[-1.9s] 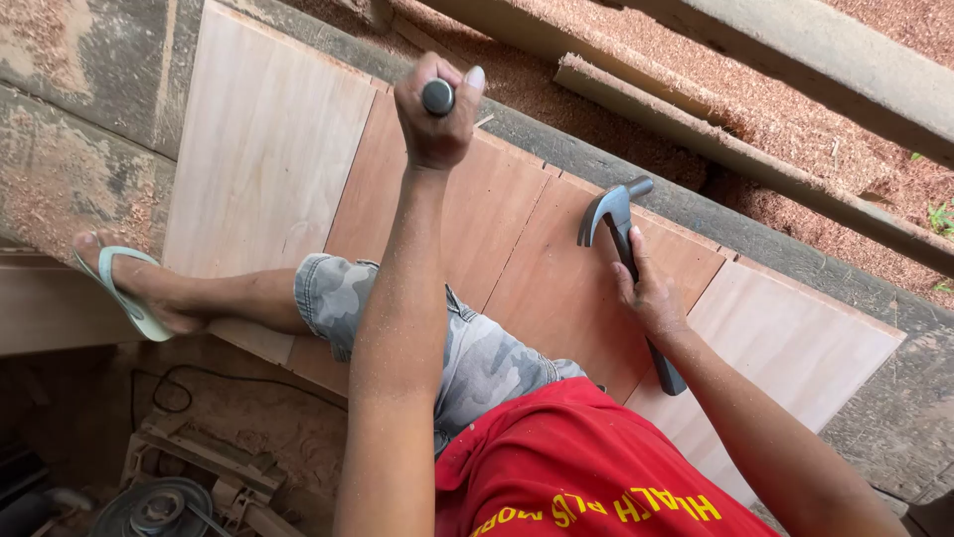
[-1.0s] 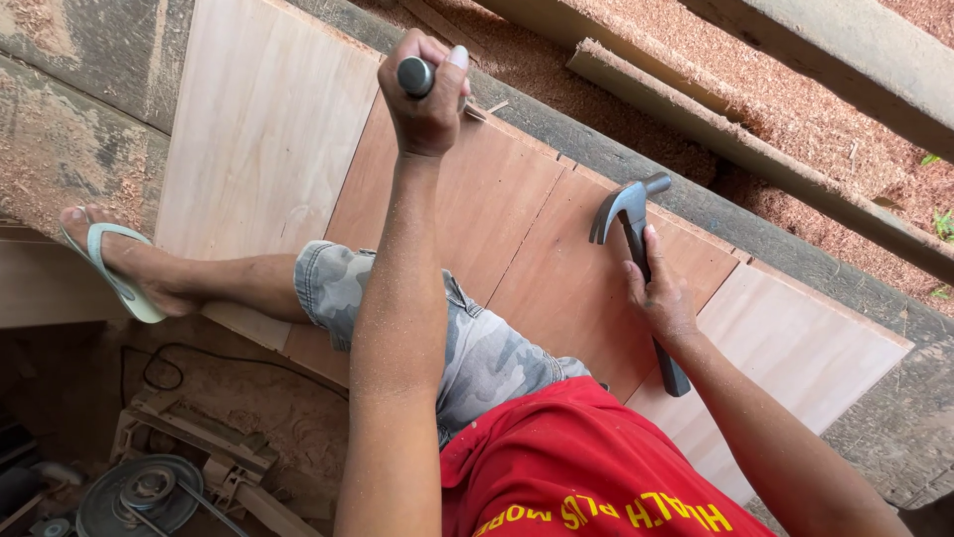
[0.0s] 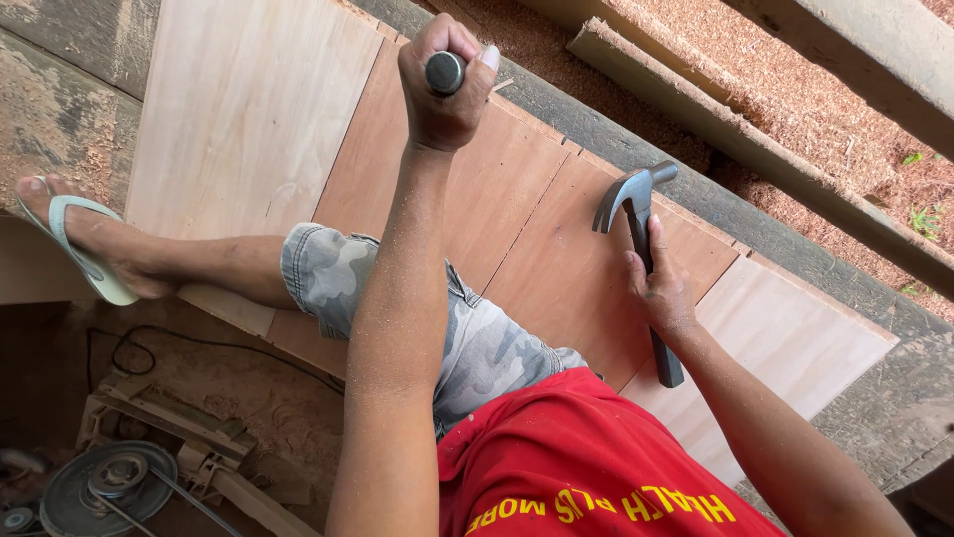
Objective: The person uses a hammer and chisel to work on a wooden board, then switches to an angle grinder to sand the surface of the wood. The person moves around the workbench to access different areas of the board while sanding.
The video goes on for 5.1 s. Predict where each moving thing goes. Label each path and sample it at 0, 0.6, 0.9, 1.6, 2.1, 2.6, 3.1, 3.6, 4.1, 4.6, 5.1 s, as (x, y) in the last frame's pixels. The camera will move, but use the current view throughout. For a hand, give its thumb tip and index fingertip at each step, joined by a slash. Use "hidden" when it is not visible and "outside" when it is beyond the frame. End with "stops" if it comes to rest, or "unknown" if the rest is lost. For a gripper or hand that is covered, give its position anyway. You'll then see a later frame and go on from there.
claw hammer with black handle: (644, 257) (626, 119) (529, 98) (626, 266) (612, 258) (614, 253) stops
wood chisel with black handle: (447, 78) (457, 66) (464, 65) (461, 77) (396, 16) (415, 41) (445, 46) (435, 40) (424, 35) (394, 39) (414, 51)
left hand: (492, 46)/(468, 68) (492, 39)/(469, 56) (504, 41)/(486, 45) (497, 46)/(478, 61) outside outside/(432, 25) (477, 11)/(458, 38) (481, 10)/(456, 35) (464, 8)/(445, 26) (430, 5)/(419, 27) (452, 16)/(435, 38)
right hand: (630, 256)/(657, 214) (564, 161)/(585, 68) (536, 182)/(541, 78) (612, 272)/(631, 227) (601, 265)/(615, 222) (602, 265)/(618, 220) stops

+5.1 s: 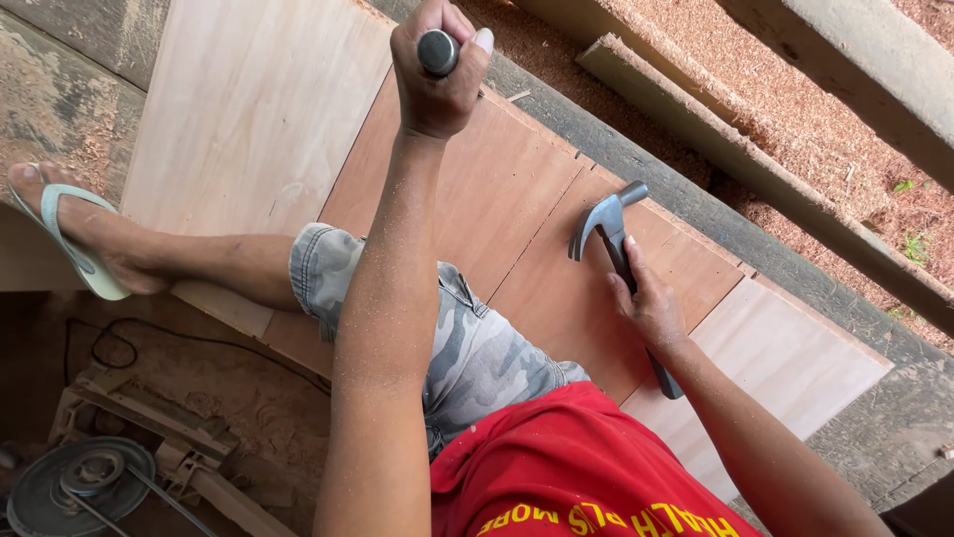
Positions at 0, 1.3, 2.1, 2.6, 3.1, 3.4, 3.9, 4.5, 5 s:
claw hammer with black handle: (626, 273) (510, 109) (615, 251) stops
wood chisel with black handle: (441, 58) hidden (428, 5) (418, 33) (443, 30) (426, 24) (420, 20) (412, 25) (415, 28)
left hand: (482, 26)/(463, 47) outside/(470, 17) outside outside/(434, 17) (487, 9)/(460, 23) outside/(448, 19) outside/(443, 14) outside/(429, 15) (456, 8)/(435, 21)
right hand: (612, 278)/(632, 237) (525, 163)/(517, 73) (599, 250)/(625, 206) stops

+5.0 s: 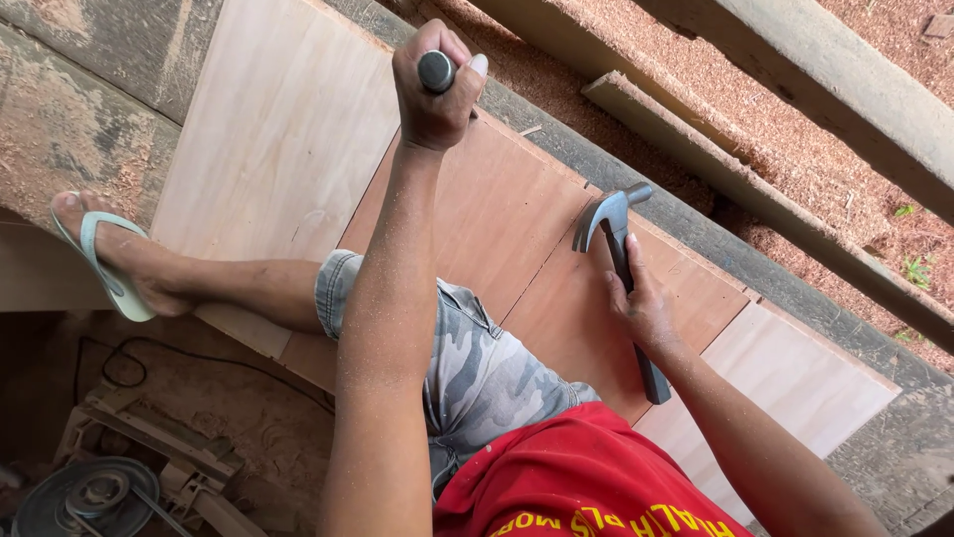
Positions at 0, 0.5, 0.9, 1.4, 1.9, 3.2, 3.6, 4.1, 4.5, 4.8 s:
claw hammer with black handle: (623, 276) (615, 140) (480, 98) (600, 251) (605, 271) (606, 279) (604, 281) (606, 279) (607, 288) (616, 346)
wood chisel with black handle: (440, 78) (437, 74) (439, 80) (441, 88) (411, 32) (492, 104) (498, 113) (392, 128) (463, 310) (640, 344)
left hand: (477, 60)/(458, 71) (479, 59)/(459, 68) (476, 59)/(474, 35) (476, 55)/(459, 65) outside/(408, 3) (520, 79)/(505, 88) (525, 87)/(510, 96) (285, 131)/(320, 140) (496, 363)/(512, 343) (626, 413)/(647, 400)
right hand: (609, 278)/(633, 234) (600, 182)/(652, 106) (511, 195)/(501, 89) (585, 259)/(602, 203) (599, 282)/(616, 241) (602, 282)/(619, 241) (597, 284)/(613, 243) (598, 281)/(614, 241) (605, 300)/(618, 255) (612, 370)/(620, 331)

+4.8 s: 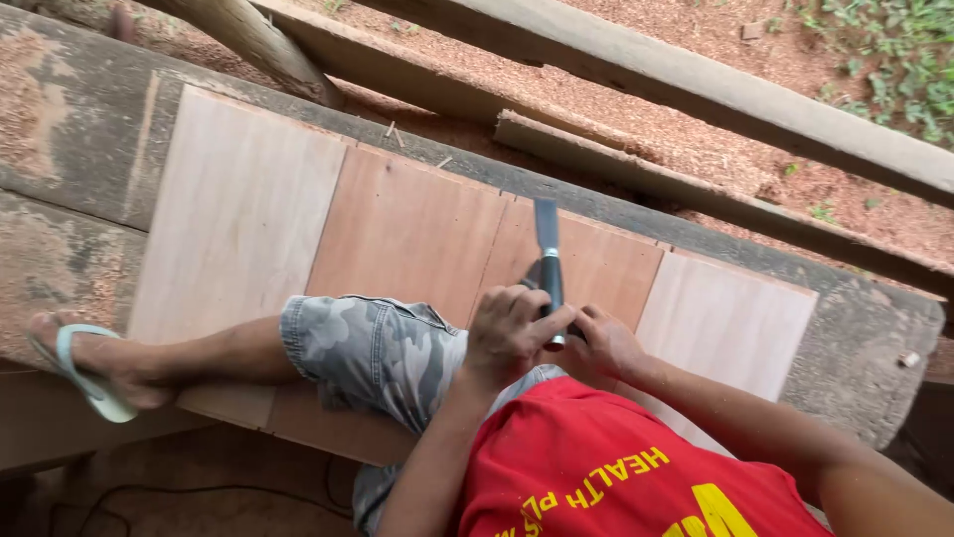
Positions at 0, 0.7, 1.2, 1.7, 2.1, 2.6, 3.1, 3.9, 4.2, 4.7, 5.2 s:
claw hammer with black handle: (569, 321) (584, 337) stops
wood chisel with black handle: (550, 272) (564, 196) (551, 195) (551, 189) (542, 187) (494, 172) (510, 180) (482, 167) (480, 167) (482, 168) (491, 170)
left hand: (560, 335)/(568, 312) (457, 204)/(428, 200) (473, 211)/(442, 205) stops
right hand: (568, 338)/(565, 302) (579, 243)/(578, 203) (575, 219)/(565, 189) (575, 212)/(565, 186) (569, 215)/(559, 188) (522, 198)/(509, 171) (537, 204)/(525, 177) (508, 190)/(496, 165) (510, 193)/(496, 166) (516, 194)/(504, 167) (517, 193)/(505, 165)

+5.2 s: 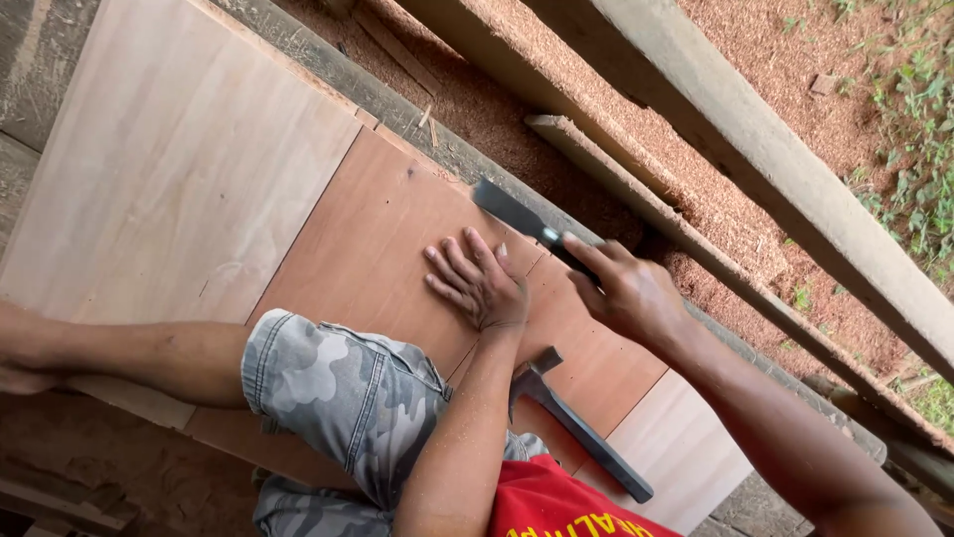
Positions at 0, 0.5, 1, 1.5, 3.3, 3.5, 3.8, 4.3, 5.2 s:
claw hammer with black handle: (574, 424) (574, 424) (574, 424) (574, 424) hidden hidden outside outside outside
wood chisel with black handle: (546, 236) (530, 222) (487, 183) (627, 289) outside outside outside outside outside
left hand: (500, 249)/(466, 231) (500, 243)/(468, 227) (502, 242)/(469, 227) (500, 237)/(462, 219) outside outside outside outside outside
right hand: (569, 278)/(566, 239) (546, 260)/(541, 220) (511, 233)/(508, 191) (600, 356)/(599, 355) unknown

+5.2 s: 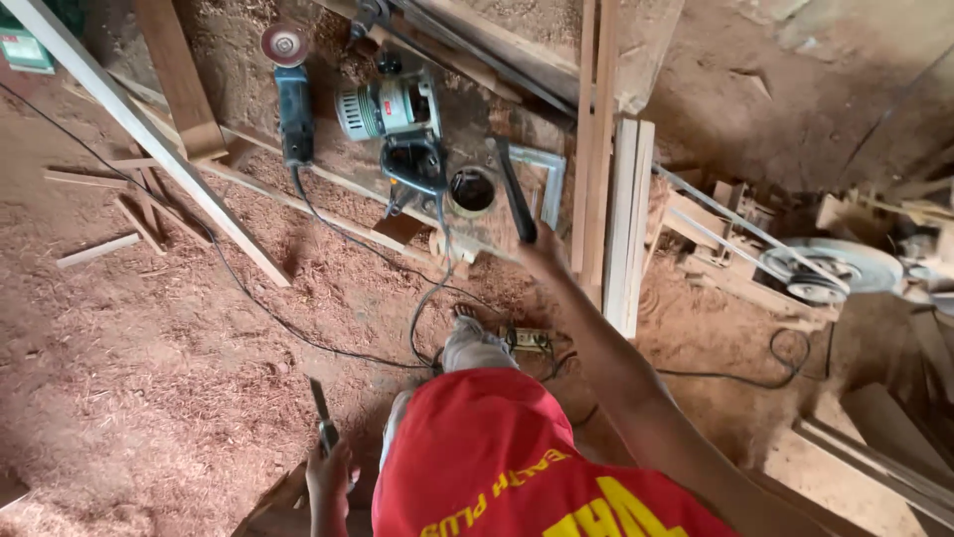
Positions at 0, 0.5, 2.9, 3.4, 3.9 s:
claw hammer with black handle: (514, 191) (496, 172) (502, 202) hidden hidden
wood chisel with black handle: (325, 425) (336, 415) (538, 234) hidden hidden
left hand: (346, 434)/(343, 439) (379, 418)/(347, 408) unknown
right hand: (517, 242)/(527, 225) (498, 239)/(513, 217) (508, 354)/(499, 319) (430, 374)/(412, 343) (402, 376)/(388, 355)

